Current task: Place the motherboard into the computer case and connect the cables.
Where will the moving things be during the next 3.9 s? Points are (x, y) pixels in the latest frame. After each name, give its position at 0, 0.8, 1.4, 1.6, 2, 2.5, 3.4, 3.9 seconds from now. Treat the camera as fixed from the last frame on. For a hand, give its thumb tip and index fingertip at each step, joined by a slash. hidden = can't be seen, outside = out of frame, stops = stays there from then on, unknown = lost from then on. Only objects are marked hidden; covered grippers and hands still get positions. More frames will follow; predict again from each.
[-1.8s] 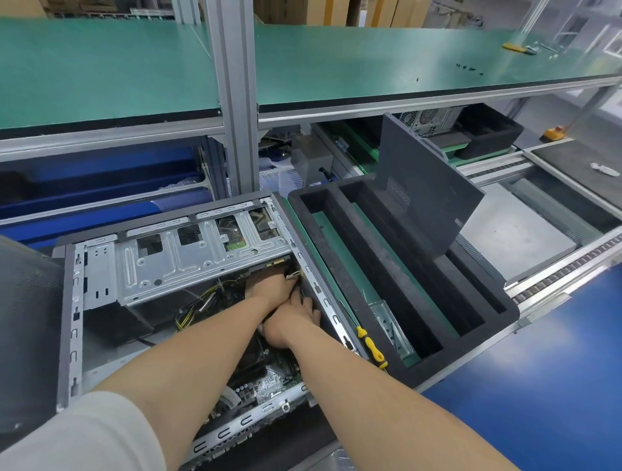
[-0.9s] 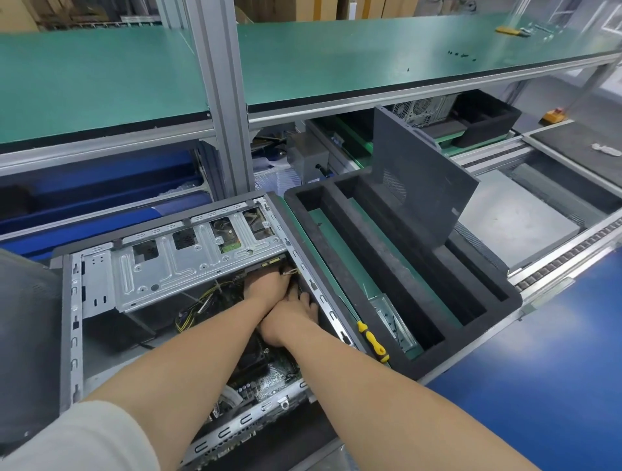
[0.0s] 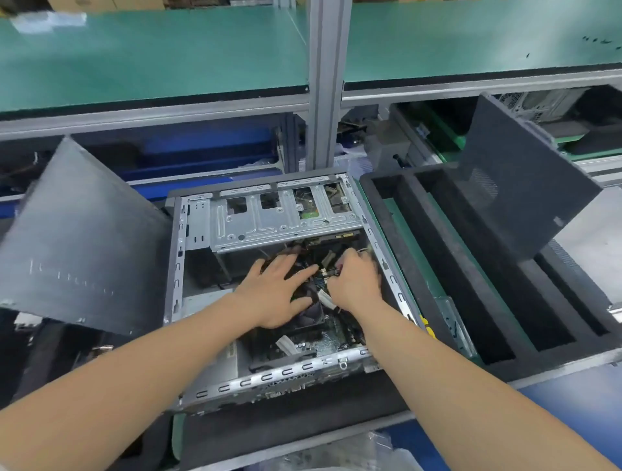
bundle of black and yellow cables: (309, 256) (286, 259) (287, 261) (291, 262) (299, 261) (297, 260) (299, 257) (291, 257)
left hand: (310, 295)/(313, 262) (307, 302)/(311, 267) (273, 279)/(293, 261) (255, 274)/(271, 257) (267, 277)/(290, 252) (271, 283)/(291, 267) (282, 297)/(290, 277) (290, 301)/(285, 267)
right hand: (336, 278)/(342, 263) (340, 278)/(348, 254) (339, 286)/(339, 293) (326, 279)/(313, 281) (333, 289)/(334, 288) (334, 286)/(331, 268) (321, 259)/(325, 270) (327, 254)/(319, 255)

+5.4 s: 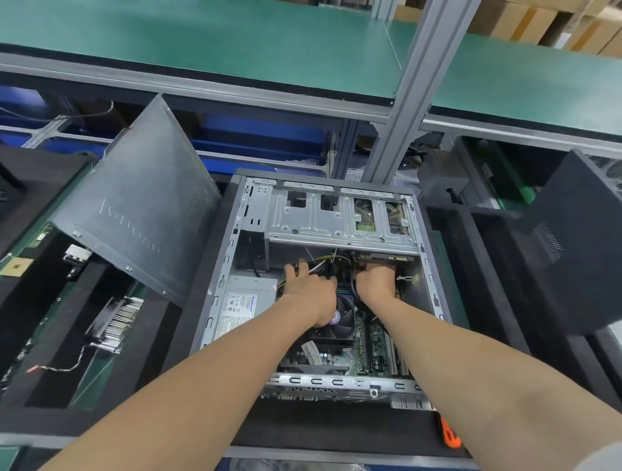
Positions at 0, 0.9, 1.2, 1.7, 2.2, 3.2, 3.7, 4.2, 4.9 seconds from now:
right hand: (366, 271)/(362, 275) (369, 275)/(366, 280) (360, 273)/(360, 284) (349, 284)/(351, 277) (338, 273)/(347, 277) (349, 276)/(347, 276) (347, 276)/(346, 271) (344, 275)/(342, 266) (348, 268)/(353, 275)

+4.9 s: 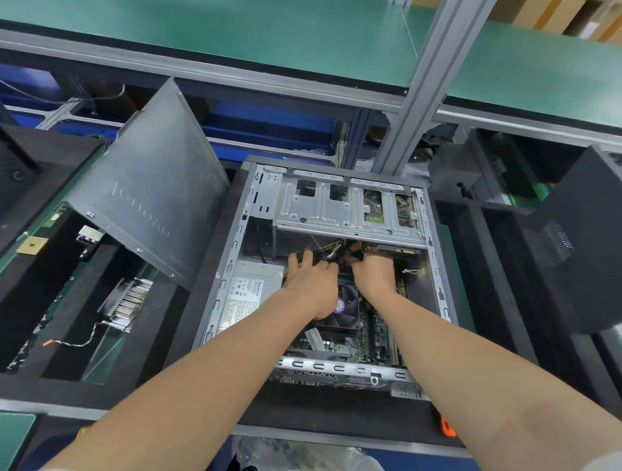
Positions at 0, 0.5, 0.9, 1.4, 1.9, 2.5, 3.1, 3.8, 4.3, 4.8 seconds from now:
bundle of black and yellow cables: (336, 253) (337, 256) (335, 253) (326, 255) (325, 255) (325, 255) (326, 254) (327, 251) (316, 254) (313, 253)
left hand: (319, 293)/(329, 265) (312, 273)/(323, 254) (314, 282)/(322, 257) (307, 294)/(321, 273) (309, 292)/(318, 269) (309, 294)/(319, 271) (310, 298)/(322, 270) (312, 292)/(320, 271) (280, 252)/(304, 259) (283, 255)/(283, 256)
right hand: (353, 258)/(358, 266) (347, 260)/(351, 267) (335, 264)/(341, 257) (334, 260)/(340, 261) (336, 261)/(341, 263) (335, 256)/(340, 261) (344, 255)/(349, 260) (338, 272)/(331, 270) (344, 272)/(328, 255) (315, 270)/(323, 267)

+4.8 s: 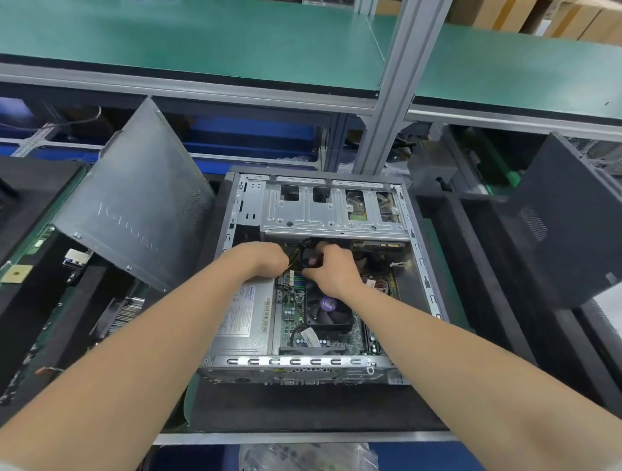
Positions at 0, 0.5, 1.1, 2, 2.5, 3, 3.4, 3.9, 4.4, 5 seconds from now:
green motherboard with cooling fan: (336, 318) (336, 318) (336, 318) (336, 318) (336, 318) (329, 323) (323, 330) (337, 319) stops
bundle of black and yellow cables: (302, 255) (300, 257) (293, 255) (289, 254) (294, 253) (303, 252) stops
left hand: (273, 259)/(273, 261) (277, 264)/(276, 277) (265, 260)/(266, 274) (271, 267)/(269, 274) (273, 265)/(279, 273) (275, 269)/(271, 282) (271, 276)/(271, 281) (277, 268)/(273, 270) (275, 265)/(279, 275) (278, 273)/(277, 278)
right hand: (306, 272)/(313, 268) (316, 271)/(300, 256) (305, 265)/(306, 261) (290, 252)/(296, 264) (297, 257)/(308, 268) (278, 293)/(294, 286) (276, 286)/(292, 284) (292, 264)/(299, 286) (320, 271)/(312, 270) (318, 285)/(309, 283)

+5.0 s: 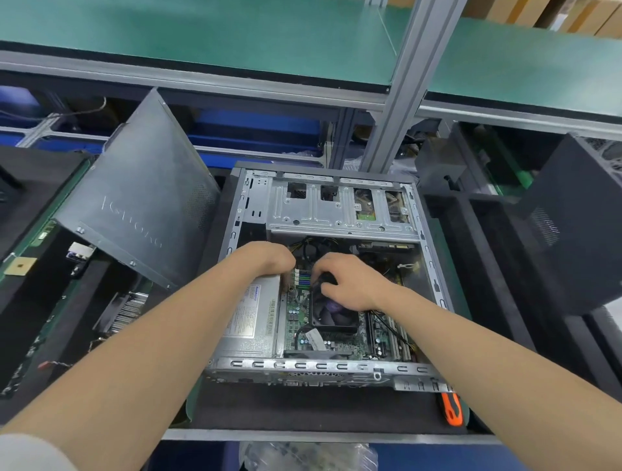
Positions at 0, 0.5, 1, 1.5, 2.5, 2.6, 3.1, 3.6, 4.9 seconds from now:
green motherboard with cooling fan: (342, 320) (342, 320) (342, 320) (342, 320) (357, 316) stops
bundle of black and yellow cables: (308, 252) (318, 253) (317, 253) (323, 255) (316, 252) stops
left hand: (283, 272)/(282, 276) (306, 277)/(315, 277) (307, 279)/(319, 272) (300, 263)/(312, 268) (350, 337)/(367, 298) (350, 336)/(366, 299) (350, 336)/(364, 300) (350, 336)/(364, 299) (333, 341)/(339, 290)
right hand: (323, 285)/(315, 283) (328, 256)/(327, 266) (328, 304)/(320, 283) (301, 339)/(303, 332) (358, 358)/(380, 352) (359, 358)/(381, 354) (358, 355)/(380, 357) (359, 356)/(380, 360) (378, 345)/(389, 335)

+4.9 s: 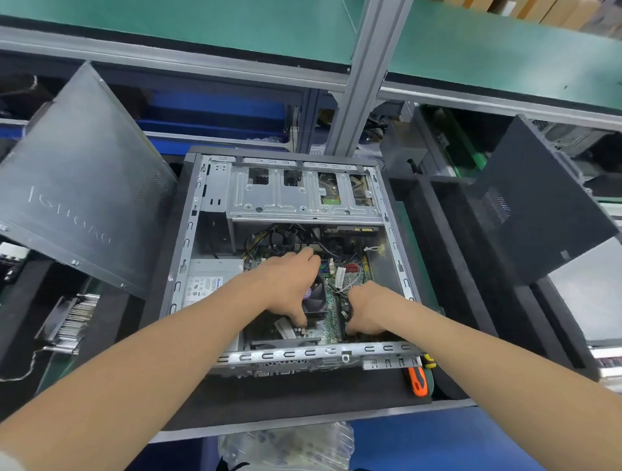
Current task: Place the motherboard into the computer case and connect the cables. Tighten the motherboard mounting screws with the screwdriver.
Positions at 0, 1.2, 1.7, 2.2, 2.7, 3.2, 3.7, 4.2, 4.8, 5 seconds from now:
orange-handled screwdriver: (418, 380) (418, 380) (418, 380) (414, 371) (480, 345) (511, 262) (387, 132) (298, 81) (253, 110) (260, 121)
left hand: (303, 327)/(307, 276) (399, 260)/(412, 255) (478, 359)/(494, 355) (409, 389)/(421, 359) (482, 371)/(510, 358) (421, 256)/(472, 225) (272, 193)/(279, 191) (264, 202)/(266, 202) (253, 257)/(262, 243) (242, 266)/(253, 245)
right hand: (347, 327)/(358, 317) (413, 254)/(411, 259) (448, 354)/(445, 355) (405, 372)/(419, 352) (477, 351)/(465, 343) (540, 278)/(514, 270) (445, 94)/(433, 117) outside/(313, 43) (227, 59)/(256, 87) (237, 64)/(267, 90)

